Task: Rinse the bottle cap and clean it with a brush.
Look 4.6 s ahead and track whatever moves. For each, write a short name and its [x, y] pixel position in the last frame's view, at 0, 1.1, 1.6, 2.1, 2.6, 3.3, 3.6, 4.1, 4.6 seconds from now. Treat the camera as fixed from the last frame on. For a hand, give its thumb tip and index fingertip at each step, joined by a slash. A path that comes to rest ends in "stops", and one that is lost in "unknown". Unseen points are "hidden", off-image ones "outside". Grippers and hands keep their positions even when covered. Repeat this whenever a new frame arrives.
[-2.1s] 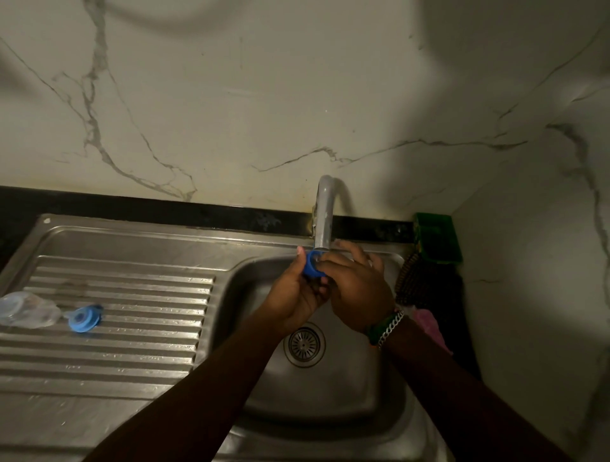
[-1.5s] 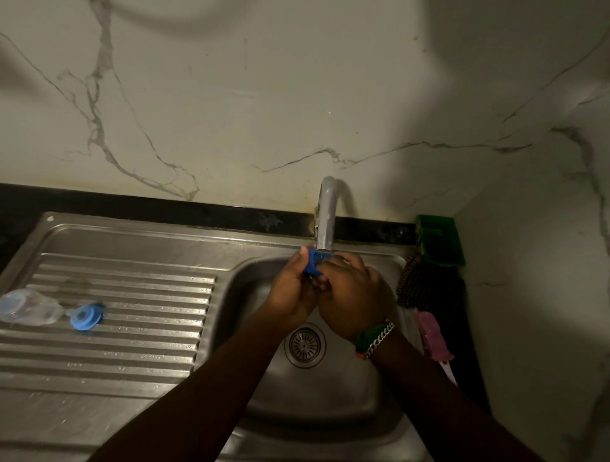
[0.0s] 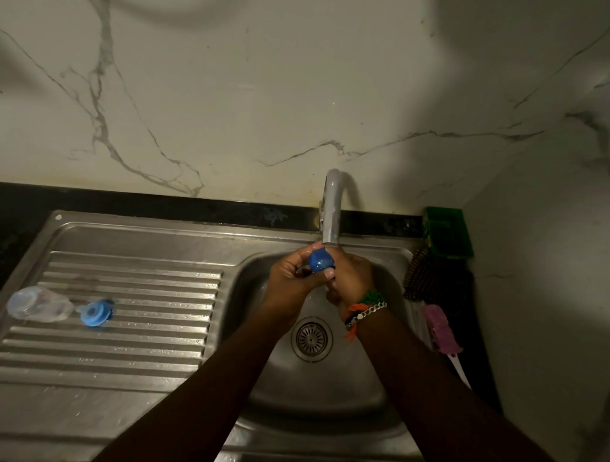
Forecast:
left hand: [328, 272]/[323, 251] [326, 271]/[330, 253] [326, 272]/[332, 254] [303, 249]/[328, 259] [315, 249]/[331, 258] [313, 253]/[330, 260] [315, 254]/[330, 259] [320, 261]/[327, 256] [321, 267]/[326, 257]
right hand: [324, 246]/[318, 257] [334, 247]/[323, 261] [329, 248]/[319, 265] [323, 275]/[313, 257] [321, 272]/[318, 259] [321, 276]/[320, 265] [327, 272]/[323, 267] [332, 246]/[318, 259] [325, 253]/[317, 268]

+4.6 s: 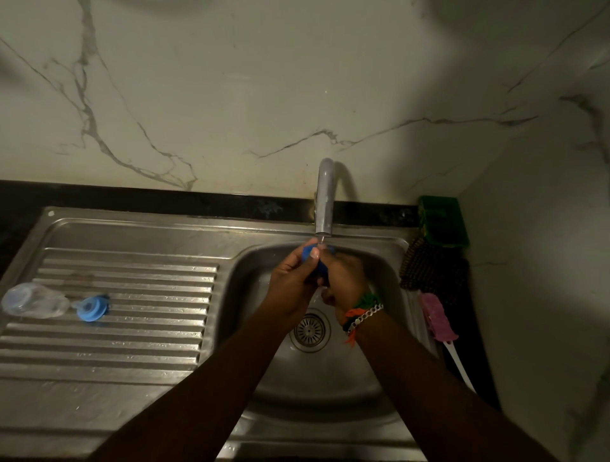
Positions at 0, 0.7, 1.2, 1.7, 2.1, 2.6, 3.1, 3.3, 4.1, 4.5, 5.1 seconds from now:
dark blue bottle cap: [315, 257] [320, 259] [317, 252] [315, 267] [342, 291] [341, 316] [321, 315] [308, 298] [319, 309] [304, 303] [317, 293]
pink sponge bottle brush with white handle: [439, 324] [439, 324] [439, 324] [439, 324] [439, 320] [403, 381] [377, 438] [372, 406] [364, 394] [350, 403] [359, 390]
left hand: [315, 257]/[320, 247] [306, 246]/[326, 254] [302, 240]/[325, 251] [327, 277]/[320, 254] [331, 279]/[337, 279] [344, 310]/[339, 297] [325, 333]/[319, 281] [311, 314]/[309, 269] [320, 326]/[323, 267] [308, 283]/[319, 259] [316, 290]/[319, 253]
right hand: [319, 244]/[311, 258] [319, 268]/[314, 256] [311, 225]/[308, 217] [357, 266]/[348, 243] [418, 335]/[430, 304] [376, 341]/[363, 315] [349, 328]/[354, 336] [347, 336]/[346, 310] [355, 311]/[344, 345] [329, 342]/[349, 315] [336, 313]/[338, 311]

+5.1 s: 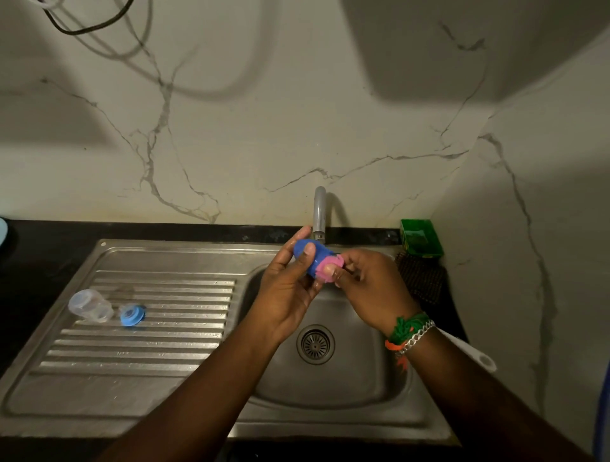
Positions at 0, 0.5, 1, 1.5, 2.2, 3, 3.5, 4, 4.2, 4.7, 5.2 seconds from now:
dark blue bottle cap: [313, 256] [317, 251] [315, 251] [315, 253] [312, 245] [316, 248] [318, 247] [298, 246] [321, 252] [309, 252] [313, 255]
pink sponge bottle brush with white handle: [333, 269] [338, 265] [334, 267] [337, 268] [336, 262] [340, 266] [341, 268] [354, 260] [351, 245] [354, 266] [358, 263]
left hand: [312, 251]/[313, 232] [312, 251]/[318, 233] [309, 246]/[319, 232] [311, 253]/[313, 235] [310, 247]/[315, 231] [310, 248]/[317, 232] [316, 250]/[321, 230] [298, 238]/[302, 227] [322, 244]/[323, 230] [314, 245]/[317, 235] [319, 252]/[322, 237]
right hand: [324, 261]/[327, 267] [330, 260]/[331, 261] [328, 260]/[331, 260] [338, 262]/[336, 273] [341, 255]/[341, 259] [336, 256]/[336, 274] [338, 258]/[334, 277] [365, 273]/[359, 256] [343, 260]/[343, 220] [330, 253]/[326, 244] [336, 247]/[336, 237]

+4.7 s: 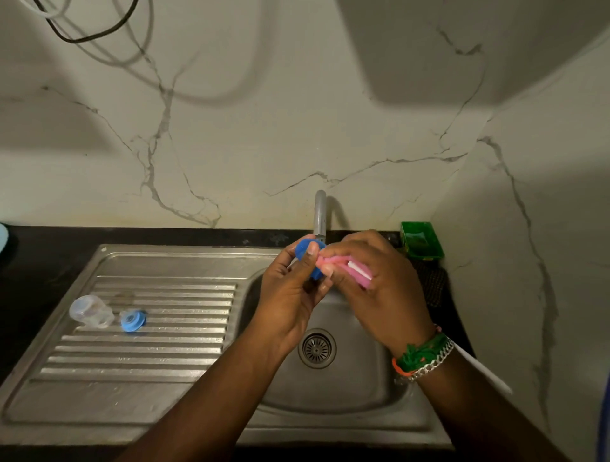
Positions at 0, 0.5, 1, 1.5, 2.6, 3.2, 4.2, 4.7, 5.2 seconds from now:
dark blue bottle cap: [311, 256] [314, 259] [332, 272] [325, 268] [328, 265] [326, 261] [332, 270] [324, 276] [332, 282]
pink sponge bottle brush with white handle: [356, 271] [359, 267] [368, 260] [359, 263] [365, 257] [367, 263] [373, 262] [360, 288] [365, 274]
left hand: [316, 249]/[318, 239] [321, 257]/[323, 241] [331, 266]/[338, 252] [316, 247]/[336, 248] [306, 242]/[334, 248] [325, 249]/[331, 245] [329, 259]/[336, 250] [322, 261]/[339, 255] [326, 265]/[345, 263]
right hand: [332, 258]/[327, 248] [337, 251]/[338, 241] [345, 250]/[338, 246] [343, 259]/[331, 250] [343, 254]/[346, 235] [349, 259]/[347, 246] [353, 256]/[350, 244] [342, 268]/[338, 259] [351, 271]/[343, 259]

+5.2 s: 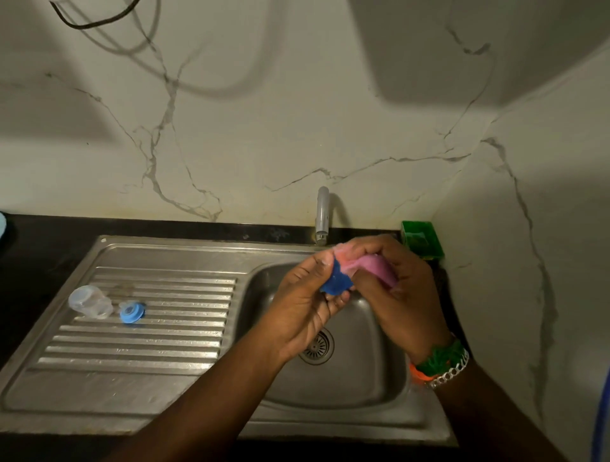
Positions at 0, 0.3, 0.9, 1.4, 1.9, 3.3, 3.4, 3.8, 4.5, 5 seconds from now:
dark blue bottle cap: [335, 277] [333, 267] [327, 253] [327, 276] [328, 267] [322, 257] [321, 256] [312, 253] [316, 255] [319, 257]
pink sponge bottle brush with white handle: [375, 268] [378, 267] [372, 267] [419, 294] hidden [397, 261] stops
left hand: [330, 261]/[348, 259] [318, 250]/[346, 253] [312, 242]/[335, 252] [319, 264]/[335, 272] [318, 257]/[336, 266] [309, 249]/[327, 256] [309, 250]/[325, 257] [303, 246]/[319, 252] [308, 247]/[323, 251] [312, 249]/[330, 263]
right hand: [355, 266]/[349, 254] [357, 263]/[355, 251] [352, 267]/[352, 257] [414, 297]/[420, 306] [392, 288]/[399, 275] [336, 249]/[324, 244] [332, 254]/[323, 254] [320, 259]/[312, 252] [316, 259]/[315, 255] [322, 262]/[317, 258]

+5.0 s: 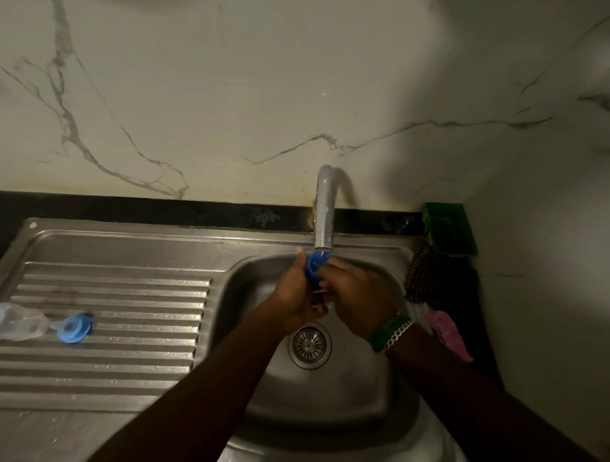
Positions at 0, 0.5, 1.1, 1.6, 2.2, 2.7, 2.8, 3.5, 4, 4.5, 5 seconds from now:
dark blue bottle cap: [317, 267] [314, 271] [322, 268] [315, 262] [316, 261] [312, 267] [315, 268] [315, 268] [325, 279] [313, 280] [324, 272]
left hand: [308, 253]/[333, 271] [308, 257]/[327, 271] [309, 255]/[328, 264] [309, 250]/[325, 260] [306, 254]/[318, 249] [315, 264]/[314, 249] [320, 268]/[321, 254] [315, 266]/[321, 257] [322, 271]/[330, 258] [326, 271]/[328, 265] [322, 266]/[334, 263]
right hand: [322, 278]/[315, 268] [328, 281]/[315, 264] [314, 287]/[310, 265] [316, 279]/[311, 263] [314, 262]/[309, 267] [320, 255]/[308, 263] [320, 255]/[309, 265] [316, 257]/[304, 265] [325, 260]/[314, 273] [319, 271]/[308, 276] [327, 260]/[316, 271]

